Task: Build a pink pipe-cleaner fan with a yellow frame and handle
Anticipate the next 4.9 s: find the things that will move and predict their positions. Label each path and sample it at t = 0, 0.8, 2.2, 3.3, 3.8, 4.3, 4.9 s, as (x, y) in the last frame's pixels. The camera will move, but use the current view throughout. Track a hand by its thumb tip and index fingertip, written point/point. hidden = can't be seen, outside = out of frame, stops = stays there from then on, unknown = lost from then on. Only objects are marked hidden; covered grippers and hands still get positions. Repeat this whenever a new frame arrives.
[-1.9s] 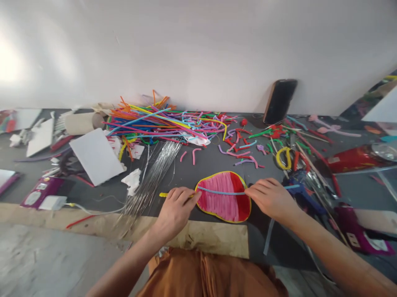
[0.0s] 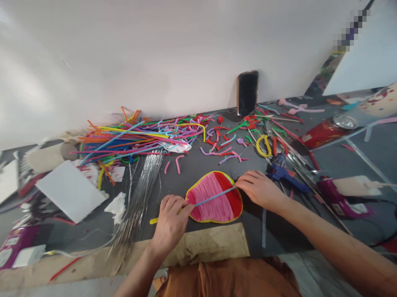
pink and red fan with yellow frame and handle: (214, 198) (213, 199) (202, 201) (204, 202) (207, 199) (208, 200) (209, 205)
light blue pipe cleaner: (233, 189) (232, 158) (221, 143) stops
left hand: (187, 209)/(194, 208) (181, 214)/(184, 208) (167, 217)/(172, 214) (166, 219)/(174, 215) (169, 213)/(179, 209) (170, 213)/(180, 210) (173, 215)/(178, 214)
right hand: (241, 185)/(236, 187) (256, 163)/(250, 165) (271, 130)/(271, 126) (265, 112)/(269, 108) (262, 109)/(266, 106) unknown

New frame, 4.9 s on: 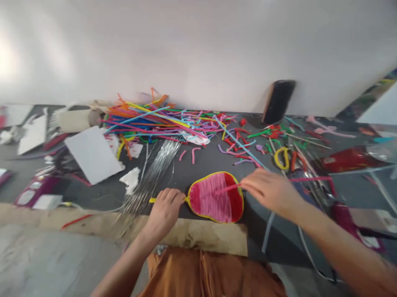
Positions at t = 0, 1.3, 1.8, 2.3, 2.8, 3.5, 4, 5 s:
dark pink pipe cleaner: (273, 181) (235, 195) (233, 192) (234, 190) (235, 187) (232, 179) (222, 192) (214, 193)
left hand: (181, 198)/(185, 198) (183, 205)/(192, 200) (187, 201)/(193, 199) (189, 199)/(194, 198) (200, 194)/(203, 197) (229, 190)/(222, 191) (205, 194)/(210, 197) (193, 194)/(199, 194)
right hand: (247, 181)/(244, 184) (241, 194)/(238, 195) (247, 192)/(238, 191) (243, 191)/(237, 190) (248, 189)/(239, 188) (238, 177)/(238, 178) (235, 187)/(233, 189) (239, 189)/(229, 189)

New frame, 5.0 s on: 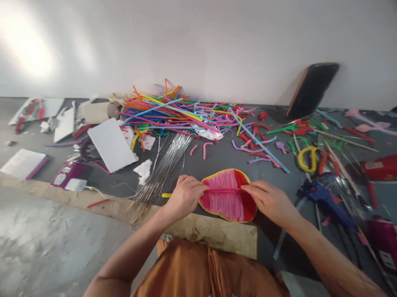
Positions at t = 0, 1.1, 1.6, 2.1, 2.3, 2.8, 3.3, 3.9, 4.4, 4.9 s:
dark pink pipe cleaner: (224, 191) (227, 192) (226, 192) (227, 193) (228, 192) (229, 190) (218, 194) (213, 195) (214, 195) (219, 191)
left hand: (202, 190)/(209, 190) (204, 189)/(208, 194) (205, 189)/(208, 193) (203, 192)/(220, 193) (202, 192)/(219, 193) (200, 192)/(217, 191) (196, 192)/(205, 186) (192, 195)/(196, 193) (194, 194)/(196, 196) (195, 193)/(195, 193)
right hand: (252, 189)/(240, 188) (252, 192)/(243, 189) (246, 195)/(242, 194) (246, 194)/(240, 195) (251, 192)/(242, 192) (277, 198)/(266, 191) (239, 196)/(232, 194) (232, 195)/(225, 193) (233, 195)/(227, 191) (267, 199)/(254, 189)

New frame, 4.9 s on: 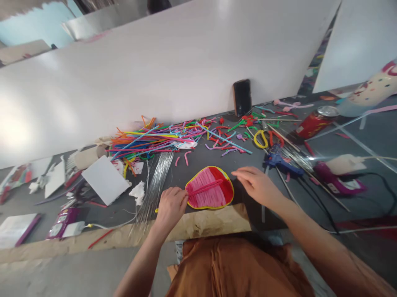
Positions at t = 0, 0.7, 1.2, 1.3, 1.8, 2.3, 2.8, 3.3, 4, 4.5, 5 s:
pink and red fan with yellow frame and handle: (209, 189) (209, 189) (209, 188) (209, 188) (210, 189) (211, 184) (218, 176) (210, 173) (214, 175) stops
dark pink pipe cleaner: (207, 187) (205, 188) (206, 188) (206, 188) (205, 189) (206, 186) (213, 177) (208, 173) hidden hidden hidden
left hand: (187, 195)/(188, 197) (186, 195)/(187, 197) (185, 194)/(187, 198) (185, 194)/(187, 198) (185, 196)/(188, 199) (188, 197)/(185, 194) (205, 197)/(207, 193) (204, 190)/(203, 187) (203, 187)/(208, 186) (206, 189)/(205, 187) (206, 189)/(205, 188)
right hand: (239, 177)/(229, 174) (221, 183)/(217, 183) (227, 176)/(220, 172) (228, 176)/(223, 169) (220, 175)/(221, 163) (220, 171)/(219, 155) (220, 156)/(215, 144) (219, 159)/(213, 156) (213, 180)/(208, 187) (211, 181)/(209, 187) (210, 185)/(208, 187)

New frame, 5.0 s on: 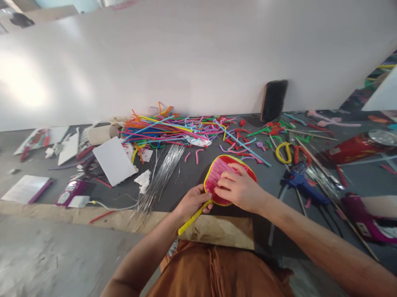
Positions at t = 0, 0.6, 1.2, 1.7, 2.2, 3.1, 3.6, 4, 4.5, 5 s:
pink and red fan with yellow frame and handle: (226, 180) (221, 173) (229, 185) (221, 177) (224, 174) (226, 163) (226, 173) (222, 168) (218, 167) (208, 155)
dark pink pipe cleaner: hidden (219, 176) (222, 186) (220, 183) hidden hidden hidden hidden hidden (237, 162)
left hand: (215, 195)/(213, 193) (210, 192)/(205, 189) (211, 203)/(206, 197) (206, 201)/(206, 199) (194, 188)/(204, 186) (201, 185)/(200, 168) (215, 168)/(217, 170) (214, 164)/(214, 165) (206, 161)/(208, 163) (199, 157)/(201, 155)
right hand: (219, 191)/(217, 192) (242, 163)/(239, 150) (239, 171)/(235, 171) (237, 166)/(237, 148) unknown

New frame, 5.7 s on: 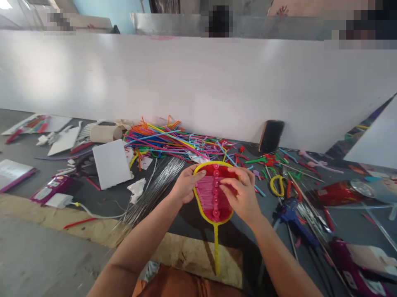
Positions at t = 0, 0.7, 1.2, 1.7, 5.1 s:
pink and red fan with yellow frame and handle: (216, 192) (215, 194) (218, 199) (217, 204) (206, 175)
left hand: (210, 171)/(209, 169) (209, 173)/(208, 170) (210, 172)/(211, 177) (211, 175)/(211, 180) (196, 231)/(199, 217)
right hand: (224, 183)/(221, 183) (219, 181)/(230, 160) (223, 171)/(224, 164) (235, 179)/(228, 177) unknown

